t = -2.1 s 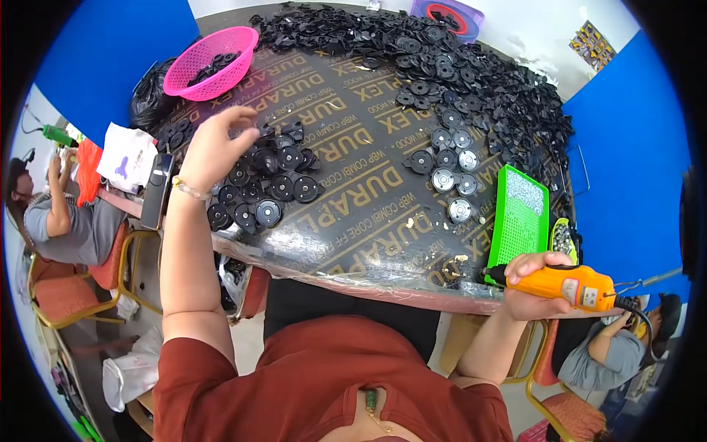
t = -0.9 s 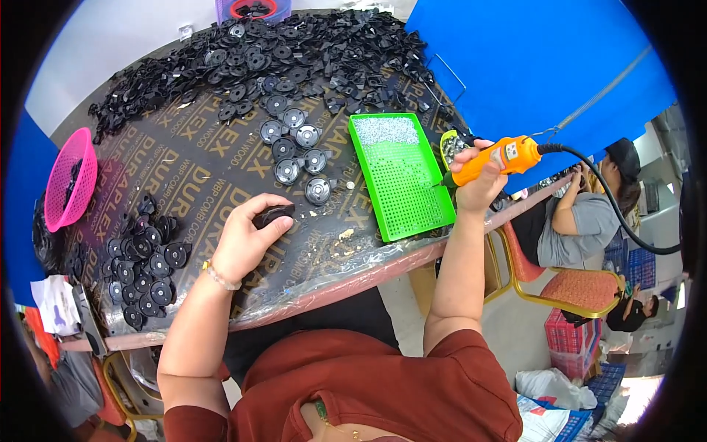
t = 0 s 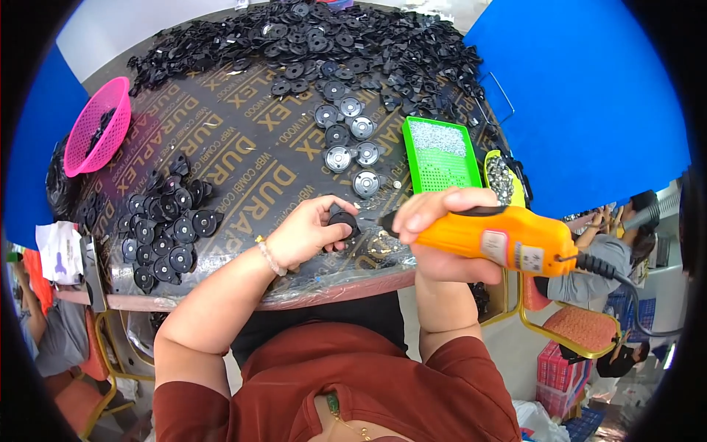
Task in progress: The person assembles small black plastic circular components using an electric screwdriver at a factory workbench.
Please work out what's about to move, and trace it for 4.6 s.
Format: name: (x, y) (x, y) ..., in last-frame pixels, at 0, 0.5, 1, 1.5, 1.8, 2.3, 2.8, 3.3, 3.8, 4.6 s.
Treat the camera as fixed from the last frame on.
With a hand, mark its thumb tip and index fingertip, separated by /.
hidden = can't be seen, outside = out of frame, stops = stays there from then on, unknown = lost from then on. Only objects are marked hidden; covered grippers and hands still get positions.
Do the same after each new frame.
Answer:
orange electric screwdriver: (492, 236) (453, 222) (441, 240) (528, 177) (529, 180) (535, 250) (457, 223) (447, 244) (521, 215) (403, 164)
round black plastic component: (342, 224) (344, 226) (344, 226) (335, 217) (333, 217) (342, 220) (341, 223) (341, 226) (288, 175) (297, 190)
left hand: (351, 230)/(356, 216) (354, 232)/(357, 218) (352, 234)/(357, 222) (347, 220)/(346, 205) (343, 220)/(343, 205) (347, 224)/(352, 206) (348, 226)/(355, 211) (346, 228)/(354, 213) (289, 169)/(298, 157) (307, 182)/(313, 174)
right hand: (501, 292)/(457, 199) (464, 280)/(412, 187) (436, 284)/(387, 205) (533, 178)/(516, 160) (534, 183)/(516, 163) (538, 307)/(531, 208) (468, 279)/(419, 189) (438, 288)/(393, 210) (539, 247)/(503, 179) (399, 194)/(365, 149)

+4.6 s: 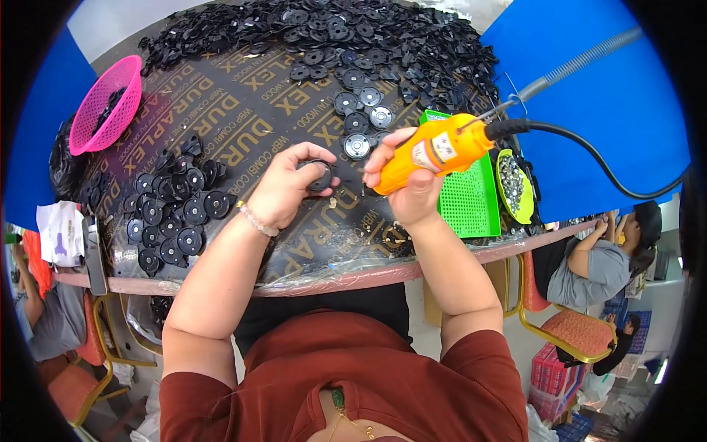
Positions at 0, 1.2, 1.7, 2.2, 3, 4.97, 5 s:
orange electric screwdriver: (429, 154) (476, 184) (475, 196) (465, 206) (449, 233) (478, 150) (482, 146)
round black plastic component: (317, 175) (336, 192) (338, 190) (341, 186) (349, 206) hidden hidden
round black plastic component: (383, 173) (383, 173) (383, 173) (383, 173) (383, 173) (310, 154) (308, 155)
left hand: (325, 167)/(331, 160) (352, 200)/(349, 191) (353, 200)/(355, 189) (340, 183)/(356, 171) (343, 206)/(364, 191) (301, 153)/(313, 142) (299, 154)/(311, 144)
right hand: (427, 181)/(390, 137) (512, 239)/(453, 154) (511, 244)/(459, 162) (491, 262)/(440, 171) (473, 283)/(412, 201) (466, 166)/(459, 110) (461, 159)/(467, 101)

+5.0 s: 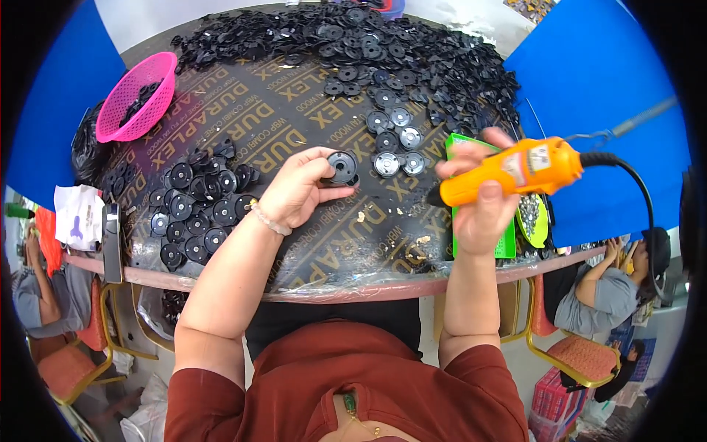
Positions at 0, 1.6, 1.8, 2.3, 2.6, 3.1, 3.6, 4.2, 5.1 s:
round black plastic component: (341, 168) (340, 171) (343, 174) (337, 176) (328, 166) (322, 162) (331, 169) (334, 168) (340, 172)
black plastic cover disc: hidden hidden hidden hidden (352, 191) (355, 189) (350, 159) (353, 155) (341, 172)
left hand: (333, 167)/(344, 158) (332, 176)/(346, 148) (336, 181)/(350, 151) (342, 180)/(353, 156) (330, 167)/(339, 148) (326, 160)/(331, 146) (324, 165)/(334, 149) (333, 173)/(345, 154) (325, 165)/(347, 155)
right hand: (488, 183)/(495, 129) (352, 168)/(353, 169) (354, 169)/(354, 170) (350, 174)/(353, 171) (361, 166)/(364, 158) (356, 203)/(360, 174) (358, 179)/(357, 141) (357, 176)/(363, 138) (342, 194)/(345, 154)

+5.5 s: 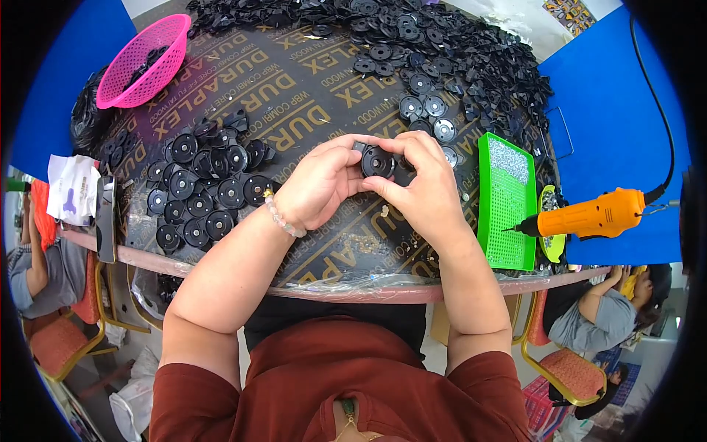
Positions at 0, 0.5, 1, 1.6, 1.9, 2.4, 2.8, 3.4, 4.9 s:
orange electric screwdriver: (585, 217) (585, 217) (582, 243) (497, 181) (510, 188) (543, 217) (539, 224) (538, 229) (535, 253)
round black plastic component: (373, 161) (370, 163) (370, 162) (365, 169) (368, 172) (385, 194) (382, 198) (381, 200) (394, 225)
left hand: (356, 153)/(383, 144) (374, 166)/(380, 148) (375, 162)/(381, 144) (371, 166)/(377, 152) (374, 174)/(389, 154) (395, 204)/(409, 197) (397, 207)/(402, 204) (395, 209)/(397, 205) (396, 229)/(415, 194)
right hand: (374, 185)/(386, 146) (386, 190)/(413, 148) (600, 263)/(589, 201) (476, 193)/(465, 152) (512, 205)/(487, 154) (567, 258)/(530, 174) (558, 264)/(527, 182) (555, 274)/(525, 186) (517, 302)/(499, 209)

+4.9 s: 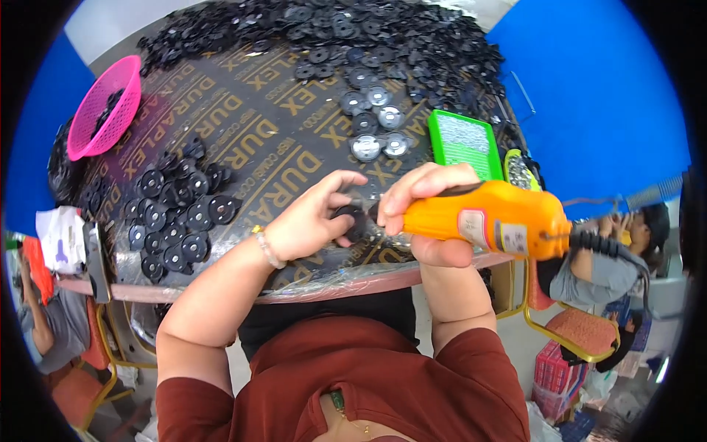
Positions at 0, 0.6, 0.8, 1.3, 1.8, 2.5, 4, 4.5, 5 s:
orange electric screwdriver: (477, 218) (547, 178) (548, 177) (569, 218) (476, 203) (457, 211) (542, 224) (464, 208) (502, 219)
round black plastic component: (350, 219) (334, 210) (337, 209) (347, 212) (350, 211) (348, 211) (347, 202) (350, 204) (331, 196)
left hand: (352, 222)/(365, 185) (342, 209)/(339, 191) (342, 209)/(337, 193) (350, 215)/(361, 191) (355, 216)/(364, 194) (356, 215)/(363, 194) (349, 207)/(356, 185) (353, 206)/(357, 187) (320, 204)/(332, 181)
right hand: (467, 271)/(429, 182) (549, 177)/(540, 160) (549, 174)/(539, 160) (579, 250)/(559, 180) (477, 257)/(428, 165) (455, 259)/(409, 173) (552, 272)/(522, 180) (467, 249)/(414, 176) (532, 268)/(475, 184)

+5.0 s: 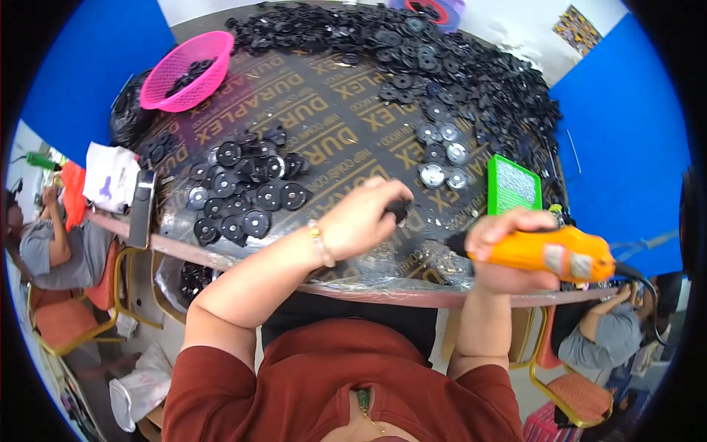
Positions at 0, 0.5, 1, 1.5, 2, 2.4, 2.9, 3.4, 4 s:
orange electric screwdriver: (539, 253) (566, 269) (590, 262) (579, 217) (582, 220) (562, 253) (538, 244) (523, 256) (547, 259)
round black plastic component: (432, 176) (432, 176) (431, 176) (432, 224) (423, 223) (424, 228) (428, 228) (426, 230) (434, 232)
left hand: (386, 214)/(401, 196) (283, 132)/(282, 109) (429, 182)/(432, 165) (433, 228)/(440, 214) (425, 225)/(429, 210) (426, 230)/(431, 218) (429, 230)/(433, 220) (428, 231)/(432, 222) (429, 232)/(449, 220)
right hand: (556, 299)/(523, 220) (578, 305)/(560, 238) (595, 280)/(585, 232) (580, 217)/(572, 198) (586, 223)/(575, 201) (561, 291)/(544, 214) (534, 286)/(510, 209) (509, 293)/(487, 222) (556, 306)/(535, 223)

